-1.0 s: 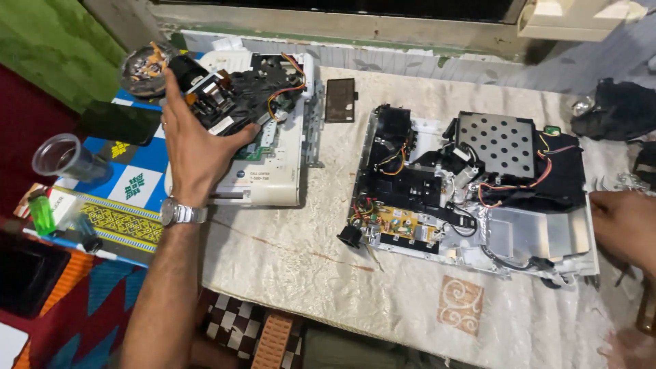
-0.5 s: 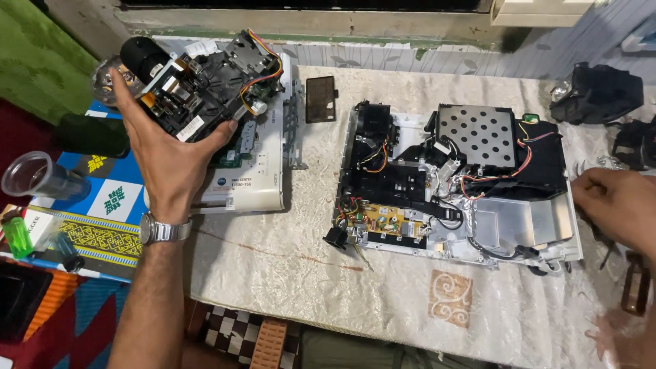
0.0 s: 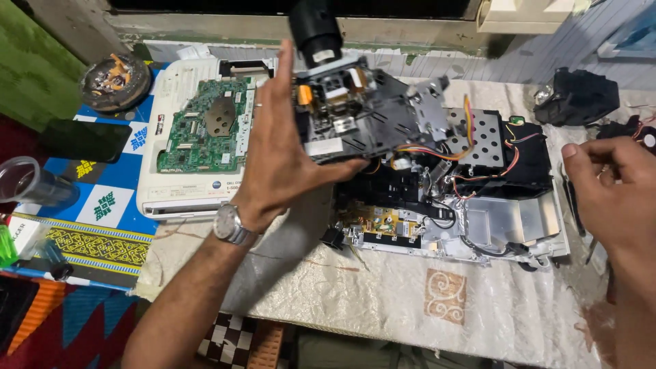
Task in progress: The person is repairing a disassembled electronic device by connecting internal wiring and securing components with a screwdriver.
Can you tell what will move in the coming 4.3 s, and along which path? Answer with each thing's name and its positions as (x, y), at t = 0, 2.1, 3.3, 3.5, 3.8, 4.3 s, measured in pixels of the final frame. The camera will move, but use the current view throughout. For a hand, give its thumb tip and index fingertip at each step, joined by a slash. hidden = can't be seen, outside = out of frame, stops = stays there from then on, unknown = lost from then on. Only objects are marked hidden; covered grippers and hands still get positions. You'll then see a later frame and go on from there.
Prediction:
black projector lens and optical assembly: (361, 106) (226, 111) (225, 117) stops
left hand: (366, 162)/(282, 49) (253, 148)/(156, 96) (253, 153)/(156, 98) (265, 153)/(196, 114) (332, 205)/(344, 191) (340, 198)/(343, 196)

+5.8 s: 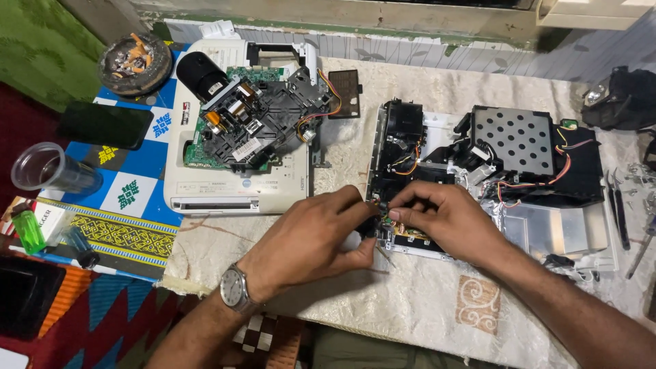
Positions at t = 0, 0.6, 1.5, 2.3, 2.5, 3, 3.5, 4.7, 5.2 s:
black power socket with wires: (368, 225) (344, 209) (356, 193) (358, 169) (367, 199) (375, 244) (379, 241) stops
left hand: (380, 248)/(372, 219) (333, 247)/(367, 225) (354, 213)/(379, 195) (368, 176)/(365, 155) (370, 210)/(379, 191) (391, 256)/(380, 230) (375, 234)/(377, 224) (372, 212)/(365, 211) (368, 213)/(368, 206)
right hand: (393, 214)/(388, 207) (387, 219)/(382, 217) (387, 217)/(385, 207) (382, 225)/(385, 228) (419, 218)/(419, 216) (404, 221)/(395, 204) (387, 207)/(389, 198) (386, 199)/(382, 194) (390, 207)/(387, 195)

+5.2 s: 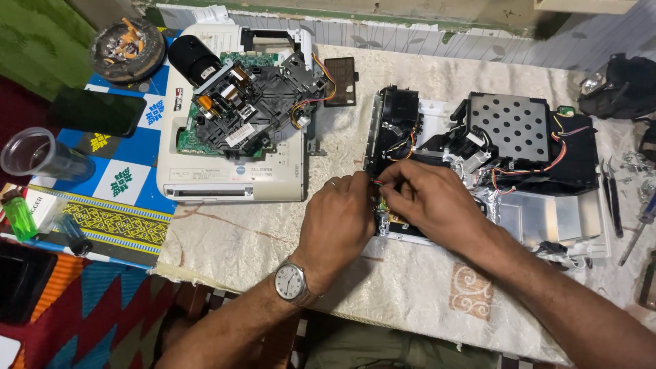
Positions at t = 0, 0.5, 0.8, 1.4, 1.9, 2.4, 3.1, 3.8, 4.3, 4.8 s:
left hand: (364, 200)/(364, 194) (370, 193)/(365, 188) (370, 194)/(364, 192) (370, 195)/(372, 180) (372, 195)/(379, 180) (368, 188)/(381, 174) (366, 182)/(382, 173) (368, 184)/(384, 173) (370, 196)/(380, 173) (373, 194)/(378, 178)
right hand: (385, 194)/(382, 182) (388, 180)/(384, 173) (387, 187)/(382, 180) (388, 181)/(384, 173) (391, 179)/(387, 173) (384, 180)/(393, 180) (389, 186)/(390, 179) stops

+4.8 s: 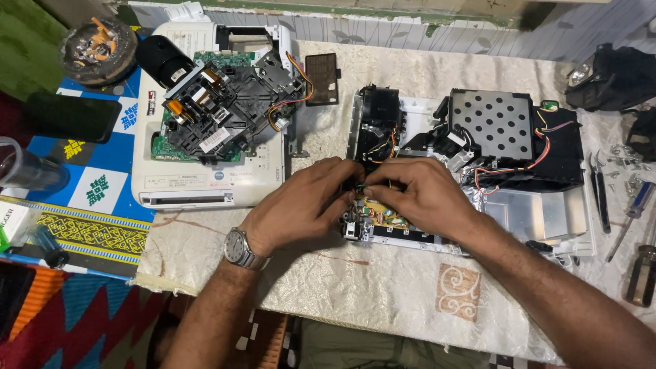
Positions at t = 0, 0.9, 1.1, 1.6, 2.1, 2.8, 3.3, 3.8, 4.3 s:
left hand: (355, 196)/(360, 179) (351, 189)/(363, 176) (352, 187)/(360, 177) (348, 186)/(365, 177) (351, 188)/(363, 174) (350, 189)/(361, 176) (346, 201)/(354, 175) (355, 199)/(347, 188) (354, 206)/(346, 179)

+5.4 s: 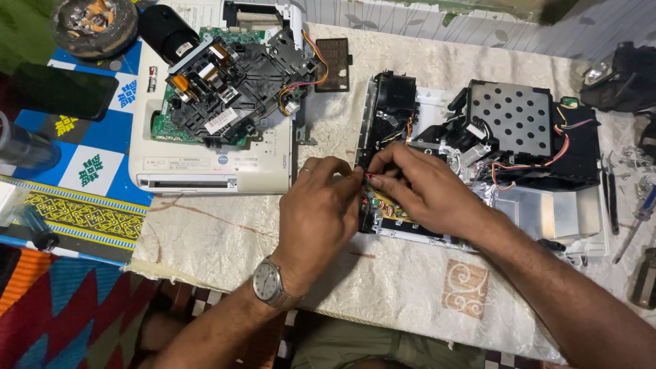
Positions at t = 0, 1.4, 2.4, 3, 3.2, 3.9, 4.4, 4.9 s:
left hand: (358, 187)/(362, 180) (354, 178)/(354, 176) (361, 187)/(361, 170) (365, 192)/(373, 171) (365, 190)/(372, 171) (362, 188)/(361, 181) (365, 187)/(374, 175) (362, 188)/(372, 174)

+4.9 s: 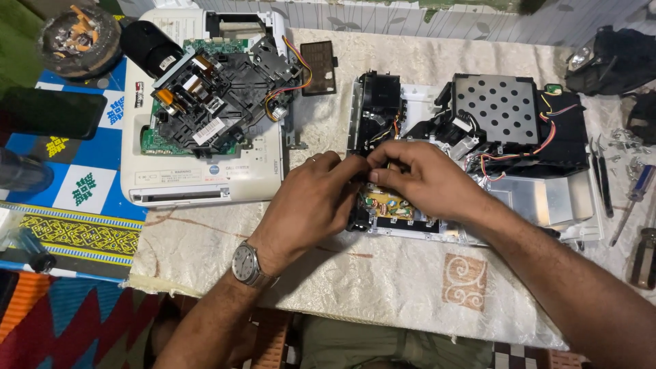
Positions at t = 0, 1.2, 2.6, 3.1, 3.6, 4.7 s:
left hand: (354, 189)/(362, 174) (351, 194)/(362, 172) (357, 182)/(366, 163) (357, 183)/(367, 149) (353, 185)/(352, 156) (356, 189)/(352, 164)
right hand: (374, 178)/(365, 176) (376, 169)/(365, 168) (377, 194)/(371, 190) (374, 183)/(365, 179) (370, 186)/(364, 179) (368, 188)/(365, 179)

